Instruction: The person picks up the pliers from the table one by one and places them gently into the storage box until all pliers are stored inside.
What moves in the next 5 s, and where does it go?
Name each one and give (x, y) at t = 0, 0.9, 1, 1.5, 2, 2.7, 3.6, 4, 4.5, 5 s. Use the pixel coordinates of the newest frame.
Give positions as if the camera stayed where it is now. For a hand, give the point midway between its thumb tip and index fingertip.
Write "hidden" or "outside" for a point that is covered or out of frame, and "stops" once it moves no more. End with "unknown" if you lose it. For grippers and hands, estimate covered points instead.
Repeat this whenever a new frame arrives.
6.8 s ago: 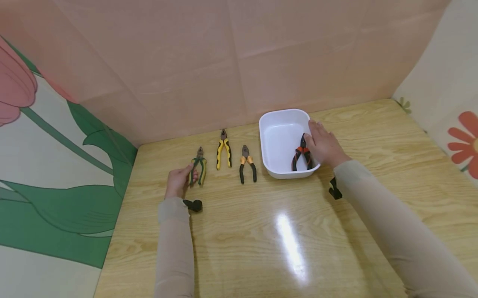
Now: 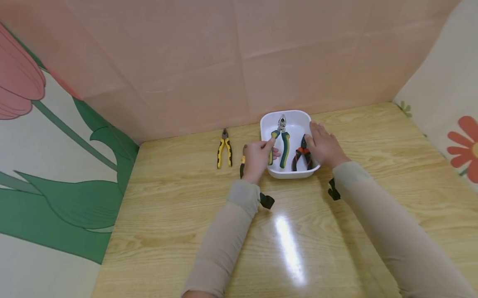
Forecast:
green and yellow pliers: (281, 138) (292, 141) (294, 143) (294, 146) stops
left hand: (284, 141) (298, 143) (299, 146) (299, 148) (299, 148) (299, 151) stops

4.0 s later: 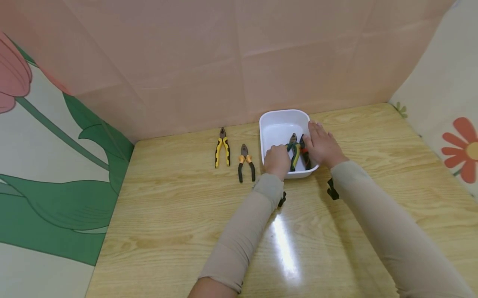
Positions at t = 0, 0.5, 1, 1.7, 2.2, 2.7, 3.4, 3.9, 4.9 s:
left hand: (294, 155) (294, 154) (295, 152) (297, 147) (297, 141) (294, 137) (289, 135) (277, 137) (254, 138)

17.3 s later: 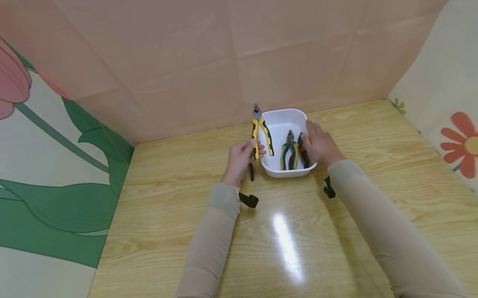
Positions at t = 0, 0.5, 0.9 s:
yellow and black pliers: (260, 128) (267, 130) (274, 132)
left hand: (267, 141) (275, 143) (281, 143)

